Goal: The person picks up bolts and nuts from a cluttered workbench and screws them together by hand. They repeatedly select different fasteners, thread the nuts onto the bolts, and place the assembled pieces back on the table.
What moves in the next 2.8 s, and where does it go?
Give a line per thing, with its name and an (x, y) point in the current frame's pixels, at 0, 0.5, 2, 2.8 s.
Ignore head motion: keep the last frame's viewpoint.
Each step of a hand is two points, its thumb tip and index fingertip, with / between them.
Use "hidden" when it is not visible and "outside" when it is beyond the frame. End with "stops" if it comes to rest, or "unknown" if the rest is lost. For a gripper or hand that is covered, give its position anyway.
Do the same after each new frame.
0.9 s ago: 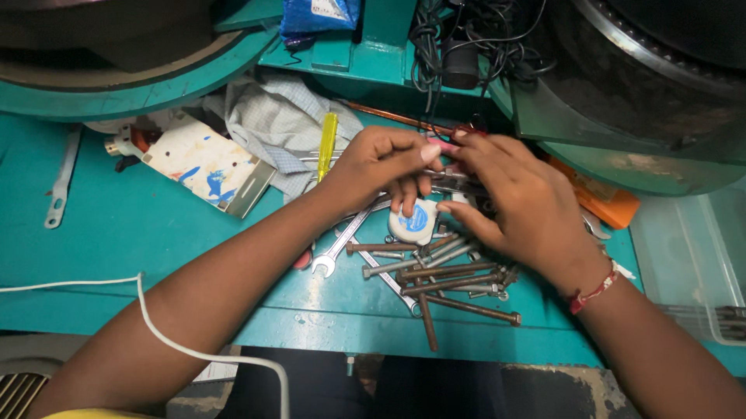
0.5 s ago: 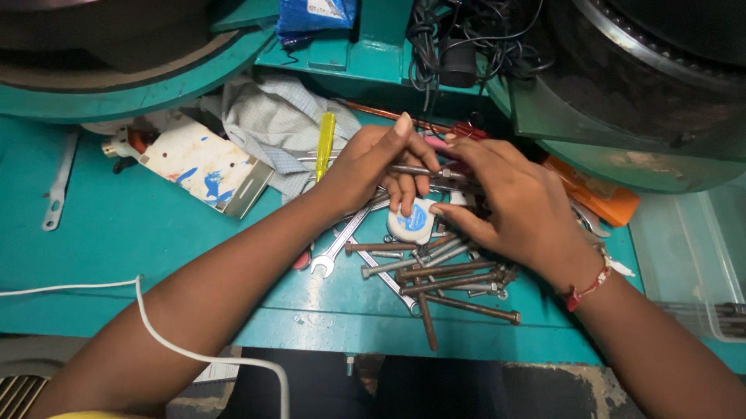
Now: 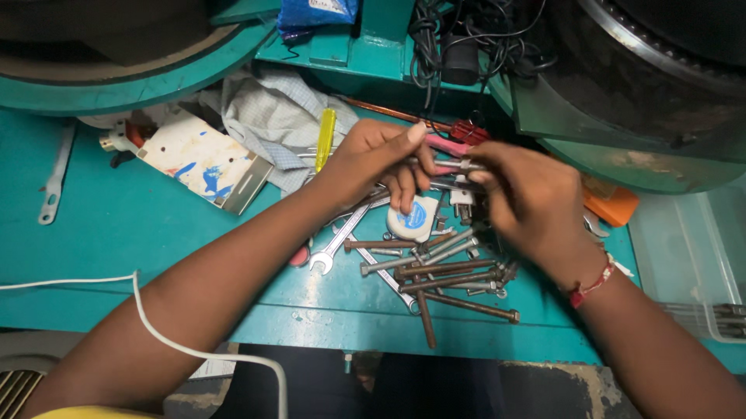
long steel bolt with nut: (449, 165) (430, 165) (422, 159) (441, 173)
left hand: (411, 124)/(425, 171) (410, 118)/(380, 160) (419, 143)/(403, 174) (423, 137)/(436, 141)
right hand: (479, 173)/(476, 152) (444, 203)/(458, 155) (431, 240)/(452, 150) (469, 205)/(446, 206)

